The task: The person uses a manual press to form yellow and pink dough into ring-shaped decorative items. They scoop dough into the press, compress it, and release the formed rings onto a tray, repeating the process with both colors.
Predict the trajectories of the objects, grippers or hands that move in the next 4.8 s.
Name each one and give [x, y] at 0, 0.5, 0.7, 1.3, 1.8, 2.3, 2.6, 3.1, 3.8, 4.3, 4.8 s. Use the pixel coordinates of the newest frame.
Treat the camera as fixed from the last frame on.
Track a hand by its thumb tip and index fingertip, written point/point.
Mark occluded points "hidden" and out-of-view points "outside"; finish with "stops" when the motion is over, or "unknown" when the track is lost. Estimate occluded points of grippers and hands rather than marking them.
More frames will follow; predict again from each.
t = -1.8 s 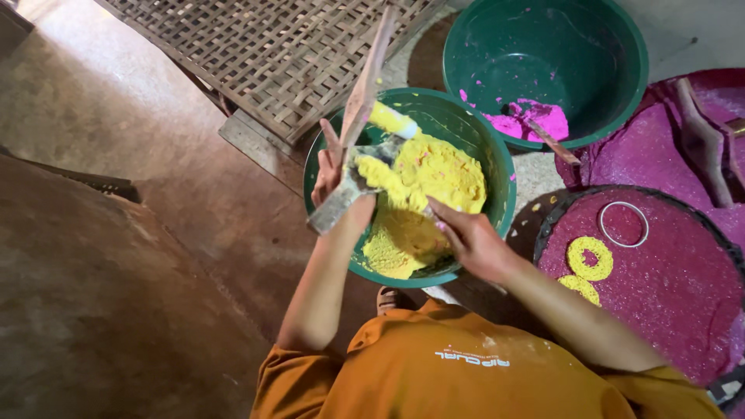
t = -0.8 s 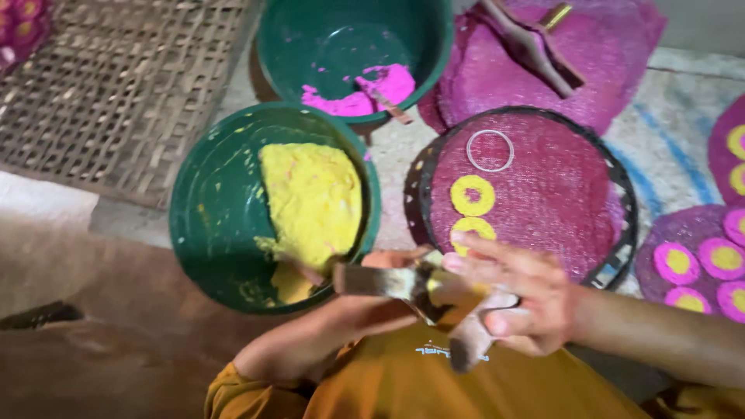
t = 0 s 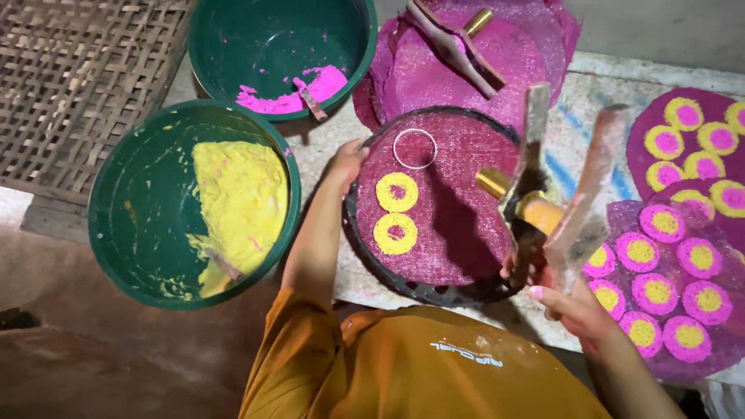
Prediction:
wooden press base with brass barrel: [524, 200] [516, 195] [507, 198] [424, 242] [423, 225] [382, 217] [401, 216] [383, 219] [485, 193] [516, 208] [524, 213]
wooden press plunger: [577, 223] [569, 219] [560, 221] [471, 224] [460, 196] [406, 196] [417, 194] [401, 200] [534, 197] [575, 215] [585, 224]
thin white ring mold: [414, 148] [414, 148] [399, 217] [394, 223] [389, 229] [389, 229] [389, 229] [389, 229] [398, 226] [402, 231] [402, 232]
left hand: [373, 145]/[375, 139] [393, 263]/[363, 227] [402, 267]/[394, 228] [332, 177]/[381, 163] [349, 168]/[359, 146] [307, 164]/[326, 156] [329, 165]/[346, 158] [317, 158]/[330, 160] [405, 254]/[411, 243] [406, 253]/[404, 248] [405, 260]/[412, 251]
right hand: [535, 296]/[519, 253] [532, 285]/[516, 235] [524, 289]/[510, 239] [510, 263]/[461, 266] [508, 221]/[498, 248] [443, 213]/[441, 252] [448, 210]/[467, 248] [430, 218]/[440, 250] [555, 225]/[522, 221] [575, 245]/[549, 245] [597, 262]/[561, 269]

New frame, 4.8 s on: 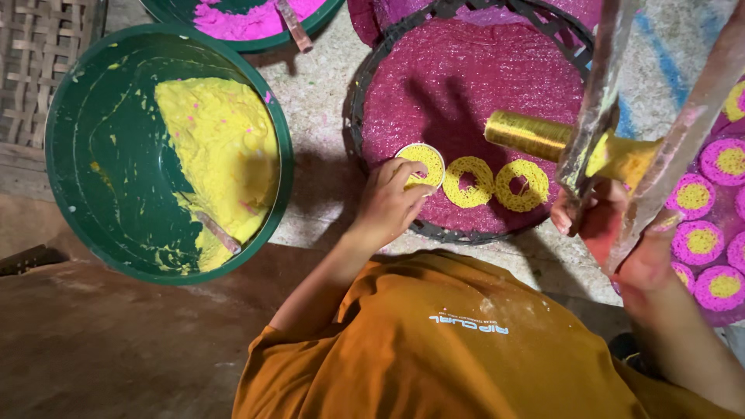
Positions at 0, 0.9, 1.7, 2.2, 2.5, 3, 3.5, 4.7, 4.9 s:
wooden press base with brass barrel: [582, 145] [586, 151] [585, 139] [577, 129] [558, 125] [422, 144] [401, 146] [546, 117] [587, 116]
wooden press plunger: [669, 163] [666, 172] [665, 157] [651, 139] [626, 139] [443, 107] [414, 116] [591, 112] [636, 124]
thin white ring mold: [419, 168] [415, 172] [410, 127] [400, 122] [399, 142] [386, 146] [386, 146] [394, 147] [401, 110]
round black woven tray with magenta mesh: [475, 119] [475, 119] [475, 119] [470, 108] [460, 107] stops
left hand: [423, 201]/[431, 190] [406, 203]/[421, 191] [419, 161]/[384, 89] [393, 155]/[392, 141] [399, 176]/[397, 171] [297, 61]/[334, 59] [294, 86]/[317, 92] [406, 180]/[386, 107] [407, 150]/[381, 67]
right hand: [679, 215]/[622, 218] [676, 223]/[607, 215] [668, 208]/[587, 186] [661, 199]/[600, 193] [640, 192]/[579, 189] [485, 121]/[492, 171] [439, 128]/[455, 147] [619, 147]/[572, 156] [669, 153]/[591, 158]

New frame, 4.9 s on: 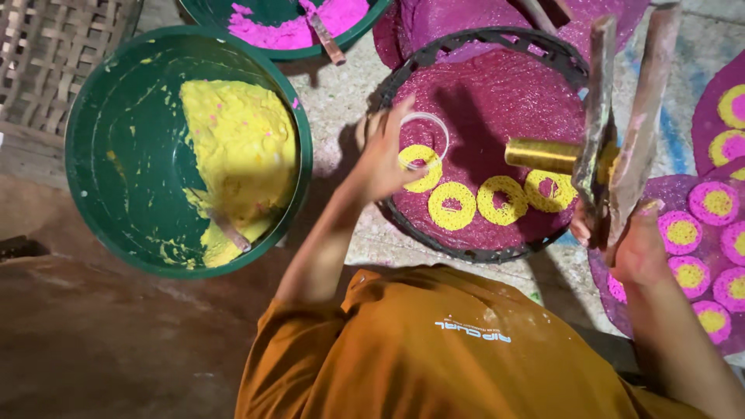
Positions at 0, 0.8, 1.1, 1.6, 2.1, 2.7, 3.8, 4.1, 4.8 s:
wooden press base with brass barrel: [588, 158] [409, 338] [312, 324] [146, 247] [81, 240] [86, 232] [128, 229] [151, 227] [83, 209]
wooden press plunger: [631, 169] [472, 379] [399, 372] [119, 140] [31, 179] [33, 170] [107, 147] [142, 141] outside
wooden spatula with yellow dough: [228, 229] [228, 229] [228, 229] [228, 229] [188, 198] [213, 191] [132, 235] [163, 209] [154, 177]
thin white ring mold: [423, 140] [406, 100] stops
left hand: [423, 177]/[408, 100] [414, 332]/[426, 313] [293, 290]/[300, 291] [171, 261]/[176, 234] [101, 213]/[69, 205] [107, 208]/[76, 202] [164, 225]/[113, 193] [186, 228]/[134, 186] [103, 196]/[54, 176]
right hand: [660, 195]/[590, 196] [528, 404]/[504, 325] [439, 390]/[419, 351] [54, 160]/outside [238, 210]/[243, 208] [238, 184]/[239, 182] [194, 224]/[175, 210] [188, 233]/[183, 226] [196, 206]/[168, 183]

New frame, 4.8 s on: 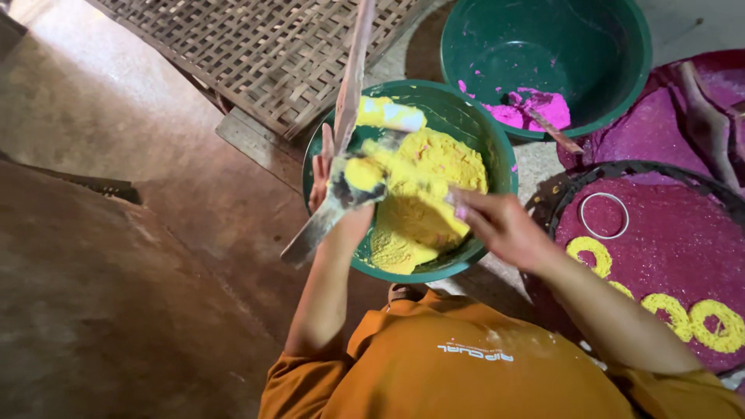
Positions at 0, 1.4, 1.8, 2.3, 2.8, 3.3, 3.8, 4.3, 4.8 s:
wooden press base with brass barrel: [359, 180] [616, 323] [686, 282] outside outside [644, 308] [608, 277] [612, 273] [596, 279]
wooden press plunger: [352, 105] [672, 369] outside outside outside [715, 310] [643, 267] [646, 266] [633, 275]
wooden spatula with yellow dough: [419, 180] [422, 243] stops
thin white ring mold: [604, 215] [604, 215] [604, 215] [604, 215] [604, 288] [576, 283] stops
round black woven tray with magenta mesh: [658, 262] [658, 262] [673, 266] [644, 287] [651, 285] stops
left hand: [377, 178]/[360, 150] [623, 364]/[642, 341] [623, 270]/[657, 232] [552, 274]/[540, 243] [603, 314]/[612, 278] [626, 212]/[662, 198] [557, 190]/[569, 192] [566, 190]/[576, 194] [550, 199]/[569, 199]
right hand: [453, 215]/[441, 190] [661, 378]/[721, 347] outside/[699, 346] outside outside/[729, 357] [734, 360]/[678, 370] [681, 301]/[647, 334] [676, 294]/[668, 331] [664, 306]/[651, 345]

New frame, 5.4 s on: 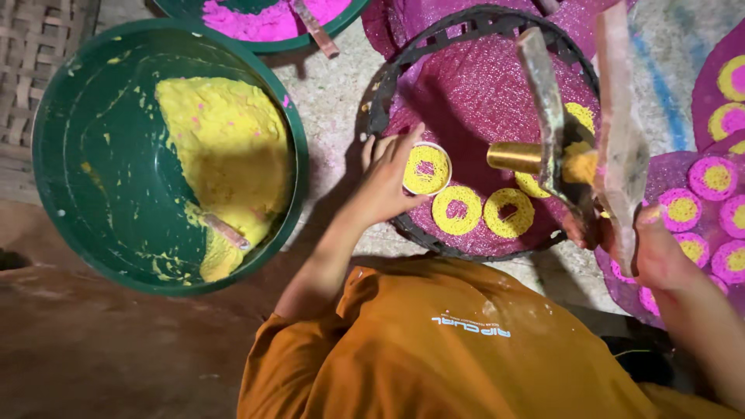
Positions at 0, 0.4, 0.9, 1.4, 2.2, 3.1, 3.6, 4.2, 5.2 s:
wooden press base with brass barrel: [553, 159] [569, 153] [473, 141] [434, 122] [449, 122] [549, 85] [628, 165] [300, 326] [58, 248]
wooden press plunger: [619, 165] [631, 162] [508, 112] [459, 90] [465, 95] [587, 94] [682, 169] [328, 374] [5, 112]
thin white ring mold: [425, 169] [443, 117] [436, 123] [436, 123] [436, 123] [443, 121] [475, 149] [455, 142] [455, 142]
left hand: [429, 200]/[422, 123] [441, 132]/[440, 71] [367, 43]/[427, 34] [344, 42]/[370, 54] [367, 43]/[386, 54] [455, 149]/[429, 83] [472, 185]/[458, 148] [309, 313]/[314, 295] [79, 258]/[91, 220]
right hand: [662, 208]/[588, 186] [672, 204]/[590, 195] [539, 140]/[528, 187] [488, 106]/[510, 151] [495, 108]/[512, 145] [602, 155]/[554, 137] [643, 224]/[603, 210] [374, 350]/[324, 280] [74, 132]/outside

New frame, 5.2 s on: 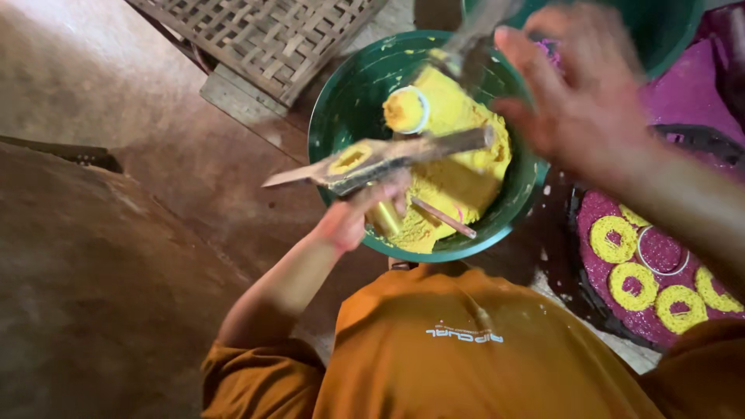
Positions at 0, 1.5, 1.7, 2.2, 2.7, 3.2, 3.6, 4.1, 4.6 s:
wooden press base with brass barrel: [375, 175] [410, 203] [413, 190] [410, 188] [386, 161] [368, 143] [358, 137] [559, 246] [654, 307]
wooden press plunger: [442, 76] [461, 143] [468, 132] [470, 118] [410, 81] [366, 58] [388, 42] outside outside
wooden spatula with yellow dough: [440, 215] [480, 190] [452, 188] [448, 180] [413, 144] [414, 163] [423, 211] stops
left hand: [392, 190]/[403, 168] [429, 202]/[415, 150] [444, 206]/[434, 156] [430, 200]/[423, 152] [404, 152]/[383, 116] [388, 145]/[366, 104] [379, 160]/[379, 136] [576, 277]/[585, 254] [648, 343]/[677, 339]
right hand: [516, 112]/[520, 63] [527, 193]/[502, 176] [477, 211]/[471, 197] [471, 203]/[466, 188] [457, 185]/[438, 152] [445, 187]/[437, 162] [455, 200]/[443, 163] [737, 289]/outside outside

